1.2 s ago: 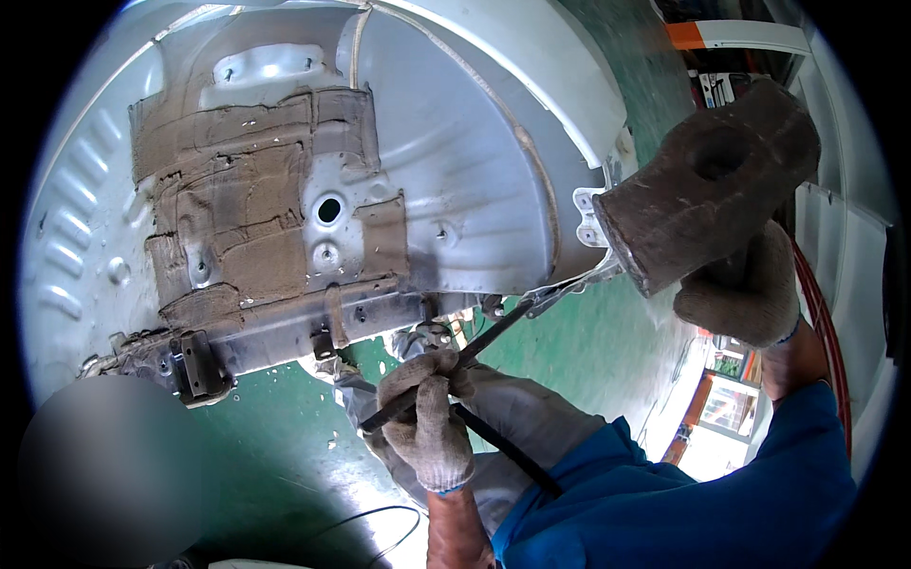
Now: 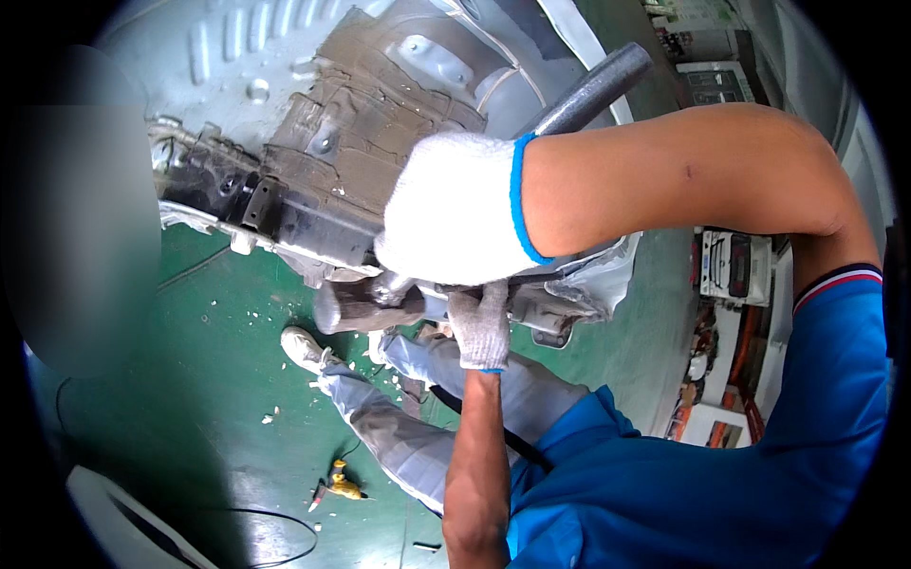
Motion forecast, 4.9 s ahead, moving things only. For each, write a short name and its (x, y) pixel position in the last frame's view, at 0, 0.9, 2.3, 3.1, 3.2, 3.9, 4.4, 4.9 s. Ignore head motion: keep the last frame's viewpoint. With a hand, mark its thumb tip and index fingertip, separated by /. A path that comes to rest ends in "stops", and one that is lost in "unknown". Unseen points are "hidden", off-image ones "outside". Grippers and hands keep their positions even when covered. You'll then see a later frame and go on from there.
heavy steel hammer: (384, 292) (347, 259) (674, 230) (674, 270) (668, 276) (577, 420) (479, 493) (523, 478)
long steel chisel: (477, 289) (504, 267) (539, 256) (496, 203) (480, 259) (597, 306) (620, 294) (603, 268)
left hand: (498, 273)/(498, 267) (529, 263)/(523, 254) (531, 241)/(524, 242) (501, 155)/(471, 167) (478, 230)/(460, 233) (594, 345)/(613, 335) (600, 340)/(627, 341) (590, 303)/(602, 313)
right hand: (441, 254)/(437, 238) (423, 219)/(409, 200) (657, 267)/(659, 260) (667, 298)/(666, 293) (662, 298)/(658, 297) (563, 445)/(560, 449) (463, 507)/(461, 513) (504, 490)/(499, 495)

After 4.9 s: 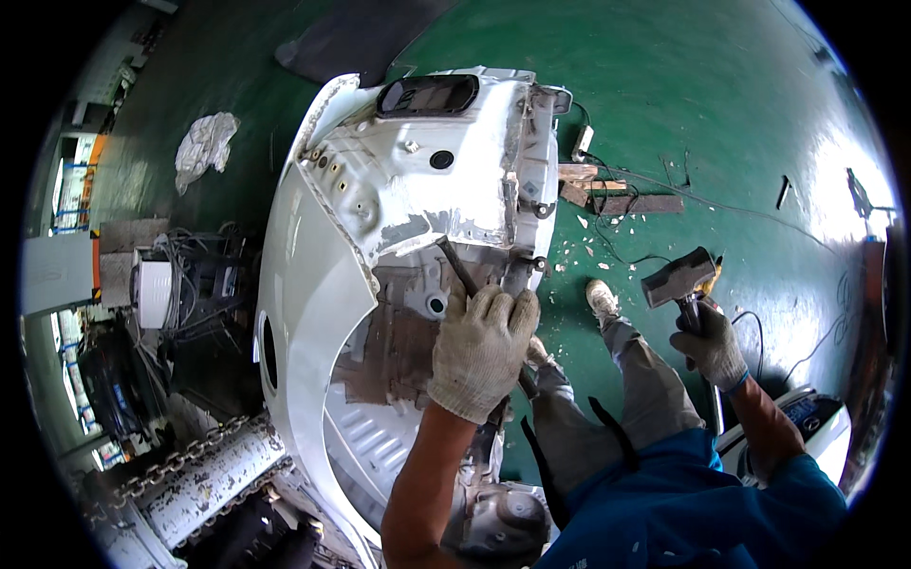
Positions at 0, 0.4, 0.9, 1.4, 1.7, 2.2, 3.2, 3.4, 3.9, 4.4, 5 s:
heavy steel hammer: (686, 296) (649, 382) (611, 402) (594, 409) (619, 520) (579, 489) (555, 421) (597, 498) (562, 415) (567, 414) (569, 405)
long steel chisel: (484, 313) (481, 319) (474, 317) (471, 318) (469, 318) (469, 319) (474, 318) (468, 319) (468, 314) (466, 316) (436, 328)
left hand: (518, 328)/(527, 293) (516, 340)/(518, 311) (502, 338)/(508, 319) (498, 335)/(504, 323) (497, 338)/(503, 321) (496, 340)/(499, 320) (498, 337)/(505, 311) (498, 338)/(504, 312) (497, 340)/(503, 317) (494, 354)/(500, 335) (452, 330)/(448, 309)
right hand: (679, 338)/(686, 332) (616, 417)/(625, 380) (588, 426)/(592, 401) (581, 430)/(581, 413) (589, 501)/(583, 476) (564, 477)/(561, 454) (550, 438)/(554, 411) (577, 477)/(569, 463) (564, 424)/(563, 403) (563, 436)/(573, 410) (565, 429)/(569, 404)

